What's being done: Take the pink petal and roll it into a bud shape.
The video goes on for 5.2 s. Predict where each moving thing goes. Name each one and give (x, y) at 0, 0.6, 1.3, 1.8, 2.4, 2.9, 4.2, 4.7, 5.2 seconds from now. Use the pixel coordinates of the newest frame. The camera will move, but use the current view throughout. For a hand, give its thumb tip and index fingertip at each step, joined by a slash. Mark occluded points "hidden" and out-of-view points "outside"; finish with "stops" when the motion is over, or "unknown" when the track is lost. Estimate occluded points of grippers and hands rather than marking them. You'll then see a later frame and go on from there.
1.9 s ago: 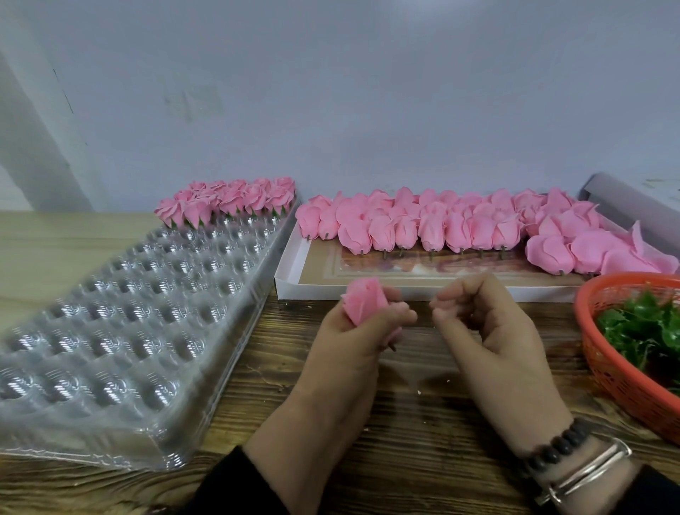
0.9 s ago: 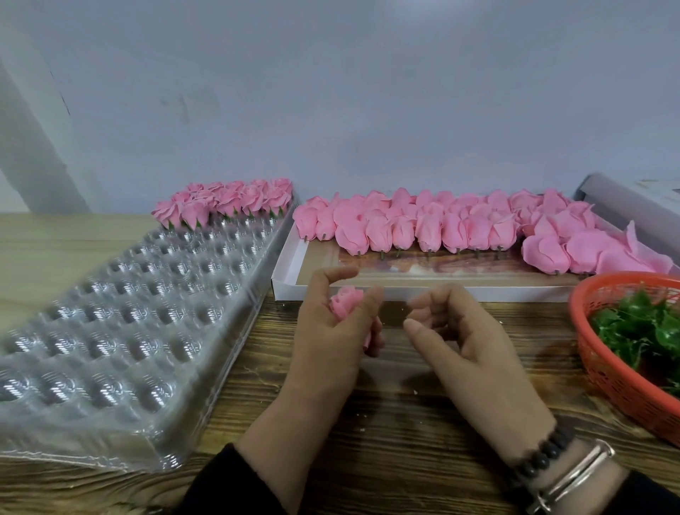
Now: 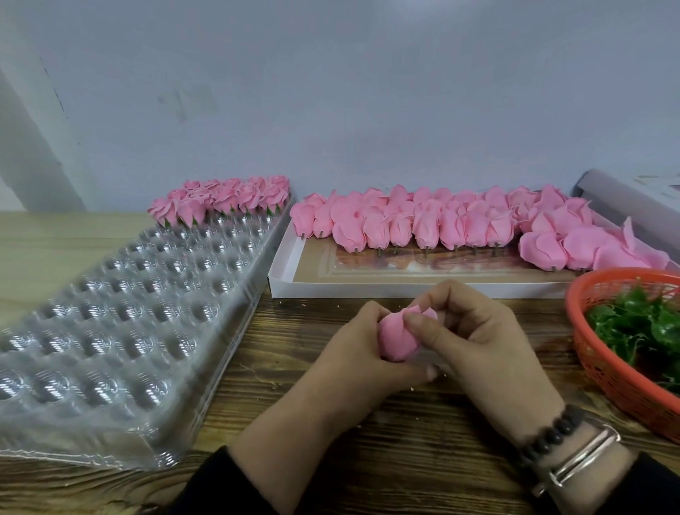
pink foam rose bud: (401, 333) (342, 305) (352, 311) (395, 335) (414, 310) (412, 317) hidden hidden hidden
left hand: (439, 373)/(411, 331) (387, 283)/(390, 296) (393, 289)/(401, 308) (426, 366)/(388, 243) (425, 332)/(401, 303) (417, 323)/(411, 315) (588, 293)/(582, 289) unknown
right hand: (397, 319)/(407, 320) (383, 323)/(402, 291) (381, 322)/(381, 330) (376, 351)/(373, 325) (423, 309)/(425, 309) (416, 311)/(413, 293) unknown

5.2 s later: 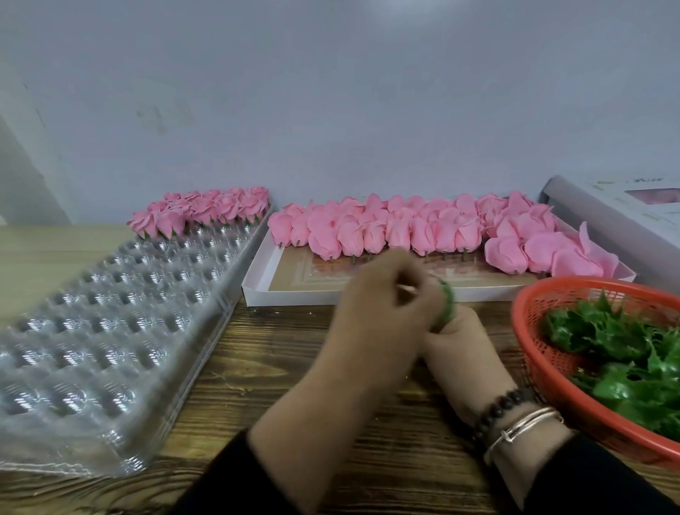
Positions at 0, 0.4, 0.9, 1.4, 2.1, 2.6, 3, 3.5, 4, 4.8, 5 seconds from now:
pink foam rose bud: hidden (378, 326) (373, 330) (368, 329) (362, 324) (357, 331) (359, 326) (364, 319) (364, 326) (354, 341) (314, 320)
green plastic calyx: (444, 303) (301, 333) (312, 328) (337, 334) (332, 327) (326, 328) (329, 325) (332, 323) (343, 330) (342, 349) (342, 354)
left hand: (443, 280)/(438, 295) (303, 311)/(308, 314) (299, 293)/(332, 312) (331, 320)/(365, 310) (328, 302)/(358, 293) (313, 299)/(349, 288) (322, 306)/(357, 301) (324, 304)/(357, 295) (346, 309)/(383, 297) (378, 349)/(386, 351) (370, 322)/(376, 323)
right hand: (376, 323)/(378, 320) (380, 326)/(375, 315) (376, 334)/(373, 321) (367, 336)/(360, 324) (364, 337)/(359, 320) (365, 345)/(352, 324) (367, 341)/(355, 321) (372, 333)/(362, 314) (368, 338)/(355, 323) (334, 350)/(327, 323) (365, 331)/(362, 300)

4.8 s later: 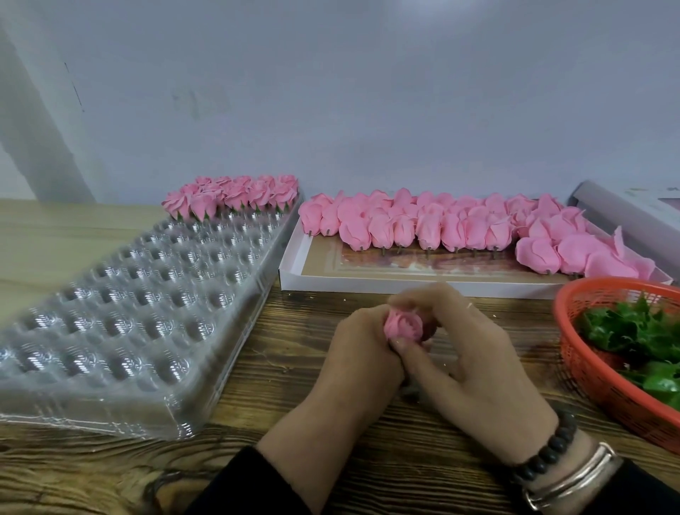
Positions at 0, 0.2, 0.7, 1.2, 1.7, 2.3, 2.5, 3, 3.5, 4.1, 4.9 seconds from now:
pink foam rose bud: (404, 325) (361, 303) (369, 302) (362, 303) (352, 312) (367, 306) (371, 304) (399, 329) (417, 321) (406, 336) (423, 342)
left hand: (421, 335)/(432, 336) (421, 307)/(421, 310) (409, 286)/(424, 293) (399, 287)/(415, 308) (376, 282)/(383, 312) (404, 284)/(425, 302) (429, 298)/(434, 308) (407, 334)/(400, 252) (431, 362)/(404, 258) (426, 357)/(435, 363) (446, 355)/(454, 359)
right hand: (390, 330)/(384, 303) (417, 315)/(420, 283) (372, 344)/(389, 322) (369, 342)/(383, 324) (372, 345)/(397, 359) (372, 345)/(388, 324) (375, 343)/(378, 332) (372, 347)/(379, 292) (411, 325)/(411, 308) (425, 350)/(383, 313) (382, 350)/(367, 313)

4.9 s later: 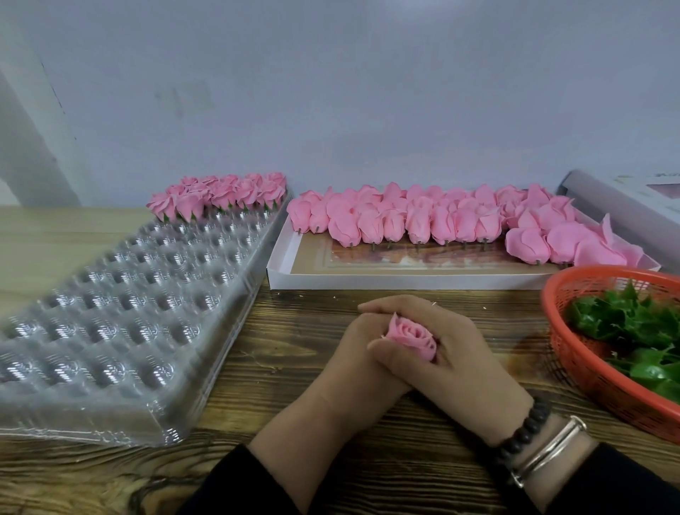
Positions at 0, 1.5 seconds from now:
pink foam rose bud: (410, 338) (383, 326)
left hand: (435, 350)/(443, 354) (409, 347)/(407, 346)
right hand: (367, 347)/(353, 311) (392, 330)/(382, 287)

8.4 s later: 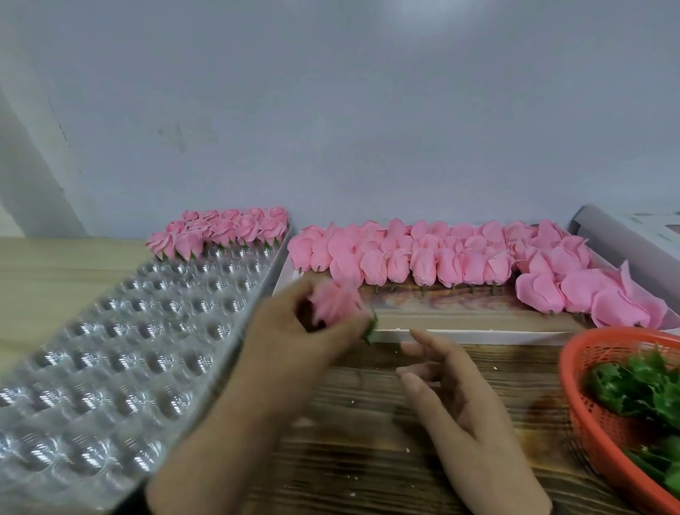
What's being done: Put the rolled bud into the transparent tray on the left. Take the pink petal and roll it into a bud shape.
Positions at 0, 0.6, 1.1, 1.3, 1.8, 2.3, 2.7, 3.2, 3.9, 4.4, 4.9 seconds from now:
pink foam rose bud: hidden (198, 217) (215, 233) (214, 238) (215, 241) (213, 237) (213, 244) stops
pink foam rose bud with loose petals: (345, 270) (345, 270) (345, 270) (345, 270) (345, 270) (345, 270) (345, 270) (352, 271) (379, 316) (437, 374) (448, 391)

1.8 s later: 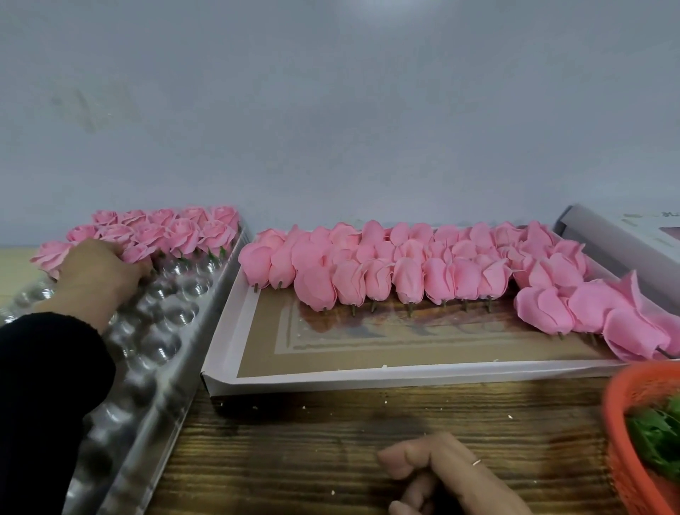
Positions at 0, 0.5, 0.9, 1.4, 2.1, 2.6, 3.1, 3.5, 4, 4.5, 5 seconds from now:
pink foam rose bud with loose petals: (314, 288) (314, 288) (314, 288) (323, 288) (372, 378) (484, 504) outside outside outside (350, 511) outside
left hand: (154, 265)/(136, 270) (150, 267)/(109, 236) (248, 251)/(247, 254) (325, 284)/(303, 282) (374, 390)/(358, 378) outside/(473, 503) outside/(482, 490) outside/(502, 492) outside (439, 490)/(420, 414) (449, 487)/(456, 468)
right hand: outside/(363, 448) (380, 514)/(372, 431) (390, 493)/(385, 441) (399, 503)/(389, 426) outside/(387, 465) (416, 505)/(377, 497) (435, 502)/(379, 452) outside/(352, 489) outside/(414, 402) outside/(393, 506) outside

